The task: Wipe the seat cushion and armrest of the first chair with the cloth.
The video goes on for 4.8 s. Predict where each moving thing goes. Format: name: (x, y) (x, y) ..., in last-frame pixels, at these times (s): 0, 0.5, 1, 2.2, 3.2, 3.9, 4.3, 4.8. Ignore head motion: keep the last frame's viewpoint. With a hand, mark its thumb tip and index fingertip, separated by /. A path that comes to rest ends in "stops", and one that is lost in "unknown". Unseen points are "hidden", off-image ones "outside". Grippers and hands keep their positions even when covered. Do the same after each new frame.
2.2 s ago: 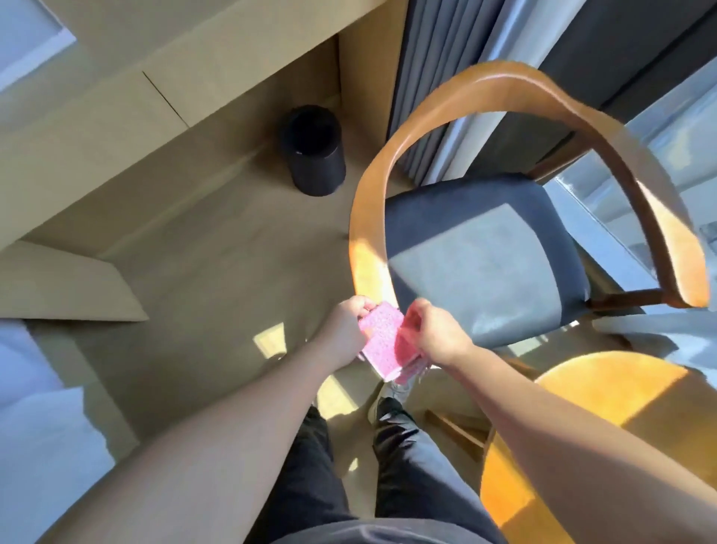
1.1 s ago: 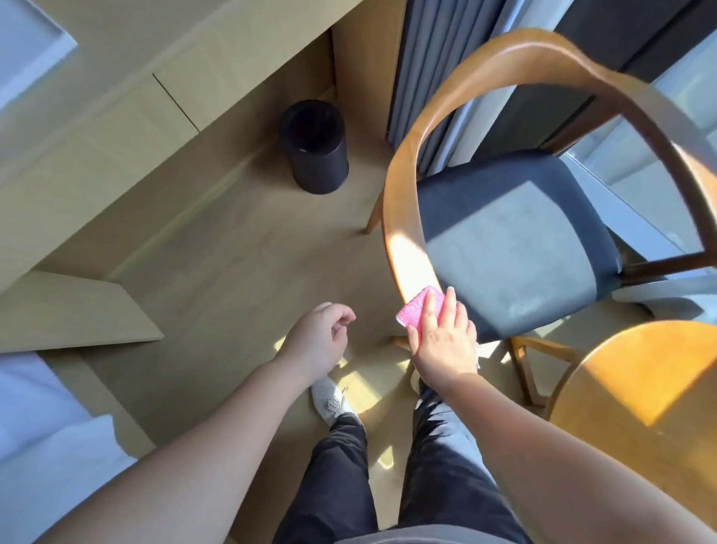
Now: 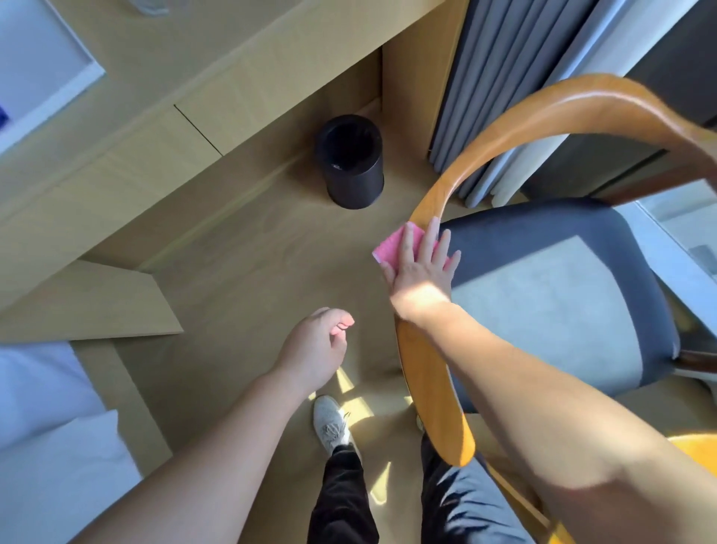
pink cleaning cloth: (401, 249) (405, 265) (418, 228) (522, 116) (559, 102) (604, 99) (604, 98) (643, 120)
left hand: (333, 330)/(349, 322) (356, 329)/(374, 323) (374, 297)/(392, 288) (453, 195)/(450, 169) (448, 197)/(446, 172) (448, 198)/(446, 173) (601, 103)/(605, 52) (602, 101)/(596, 69)
right hand: (385, 257)/(410, 223) (403, 283)/(390, 262) (413, 234)/(398, 218) (513, 118)/(520, 89) (570, 68)/(566, 77) (632, 69)/(618, 79) (634, 66)/(614, 82) (663, 102)/(655, 105)

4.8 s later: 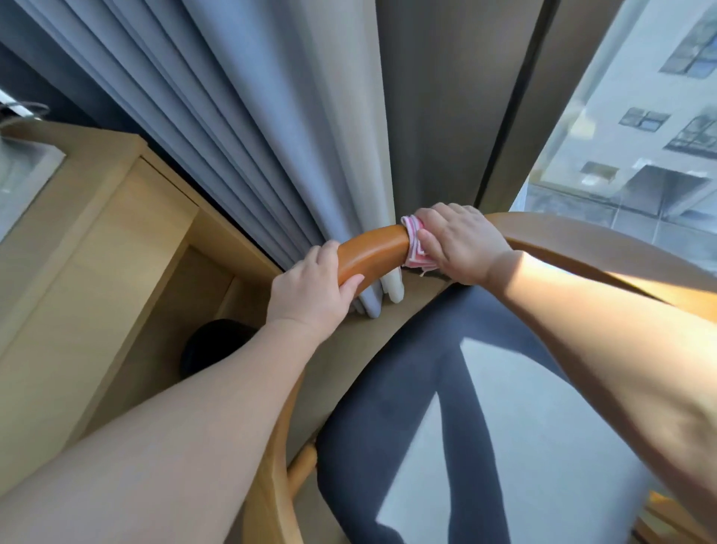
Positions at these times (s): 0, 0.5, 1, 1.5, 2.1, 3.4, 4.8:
pink cleaning cloth: (418, 243) (484, 236) (511, 234) (503, 237) (658, 287) outside (411, 395)
left hand: (360, 267)/(335, 240) (360, 268)/(335, 242) (446, 240)/(432, 220) (498, 248)/(480, 226) (502, 244)/(484, 223) (561, 301)/(617, 248) outside/(257, 513)
right hand: (417, 229)/(420, 219) (476, 245)/(479, 206) (504, 246)/(511, 197) (483, 238)/(506, 208) (619, 289)/(677, 263) outside (412, 409)/(393, 386)

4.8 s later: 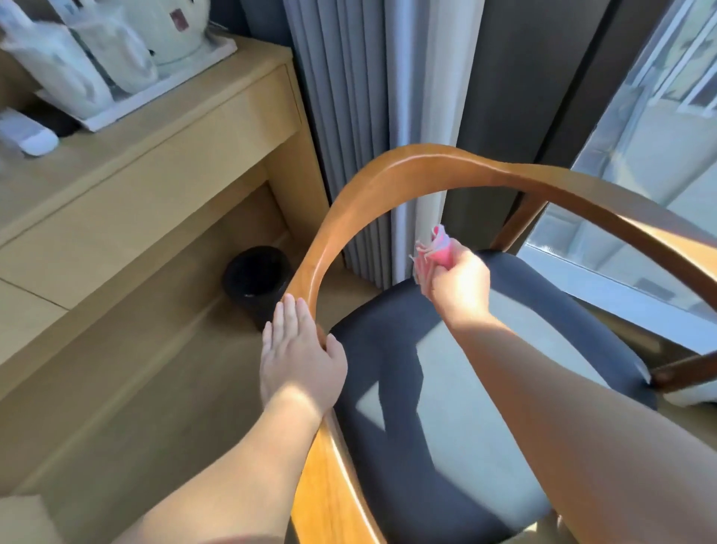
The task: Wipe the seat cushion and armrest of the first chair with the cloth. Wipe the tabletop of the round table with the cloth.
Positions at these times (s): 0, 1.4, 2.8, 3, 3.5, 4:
pink cleaning cloth: (434, 257) (415, 186) hidden hidden hidden hidden
right hand: (431, 267)/(421, 248) (403, 191)/(431, 180) unknown

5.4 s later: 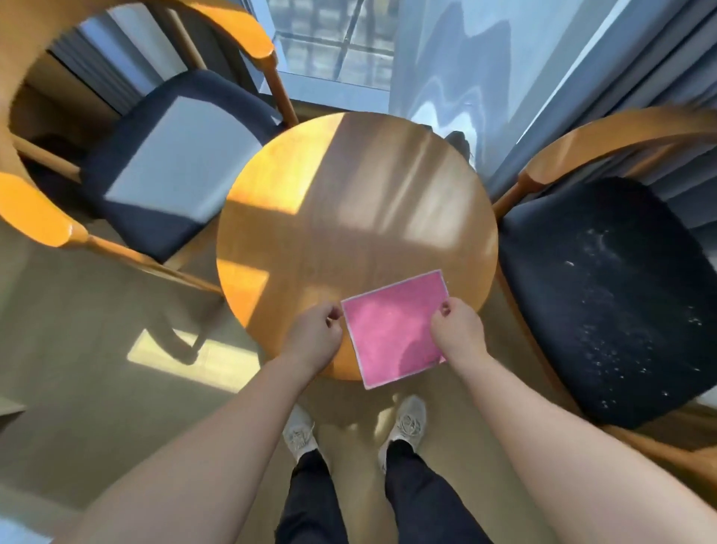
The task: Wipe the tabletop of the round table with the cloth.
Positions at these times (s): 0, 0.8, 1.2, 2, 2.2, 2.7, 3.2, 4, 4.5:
pink cleaning cloth: (397, 328) (437, 286) (414, 247) (371, 328) (387, 268) (365, 221) (348, 325) (340, 302) (333, 210)
left hand: (335, 320)/(342, 314) (290, 302)/(285, 283) (289, 301)/(284, 282) (289, 302)/(286, 284) (289, 301)/(285, 283) (289, 302)/(286, 283) (280, 304)/(286, 285) (240, 301)/(244, 280) (239, 300)/(244, 281)
right hand: (442, 311)/(440, 306) (413, 259)/(453, 252) (390, 230)/(410, 210) (348, 321)/(357, 298) (363, 262)/(375, 238) (336, 215)/(346, 190) (317, 325)/(327, 296) (307, 297)/(329, 271) (300, 208)/(315, 181)

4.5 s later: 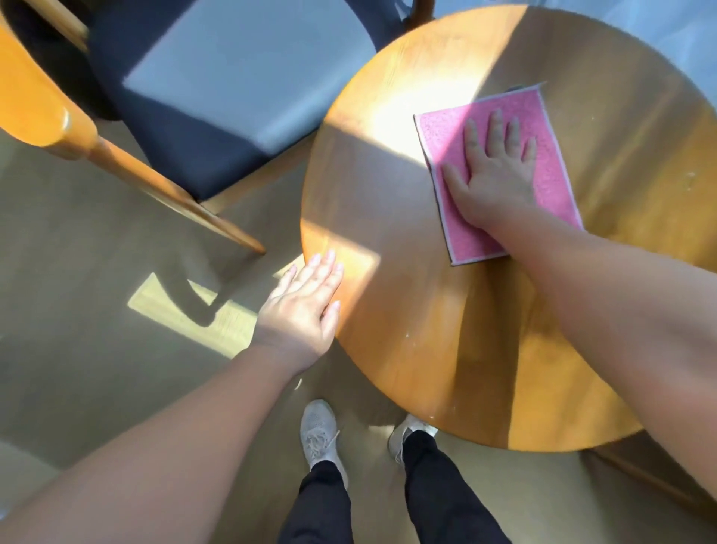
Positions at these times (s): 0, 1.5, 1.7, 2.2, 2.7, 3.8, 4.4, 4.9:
pink cleaning cloth: (496, 175) (423, 219) (435, 155) (407, 286) (364, 290) (508, 170) (442, 91) (558, 137)
left hand: (334, 296)/(337, 262) (275, 265)/(317, 229) (275, 267)/(317, 230) (274, 271)/(317, 225) (210, 289)/(240, 242) (388, 221)/(378, 193) stops
right hand: (446, 161)/(473, 120) (383, 205)/(394, 170) (394, 146)/(403, 116) (363, 271)/(381, 232) (319, 282)/(334, 255) (464, 158)/(475, 124) (392, 77)/(406, 57) (516, 111)/(549, 84)

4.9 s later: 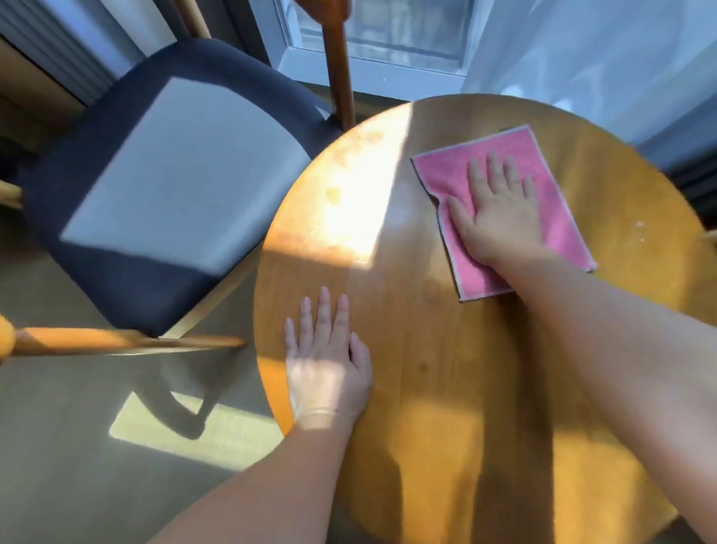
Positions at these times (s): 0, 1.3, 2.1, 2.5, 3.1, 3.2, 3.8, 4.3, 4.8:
pink cleaning cloth: (501, 213) (425, 167) (611, 318) (677, 363) (668, 245) (657, 222) (528, 138) (444, 156) (627, 236)
left hand: (349, 334)/(339, 300) (417, 299)/(392, 267) (420, 297)/(386, 260) (420, 303)/(390, 262) (423, 301)/(389, 268) (422, 302)/(389, 270) (422, 302)/(391, 269) (420, 302)/(390, 269) (544, 254)/(532, 236)
right hand: (453, 198)/(479, 163) (379, 147)/(391, 112) (561, 281)/(595, 249) (648, 320)/(702, 298) (642, 206)/(694, 190) (630, 183)/(678, 164) (494, 95)/(511, 96) (427, 105)/(410, 129) (701, 108)/(584, 197)

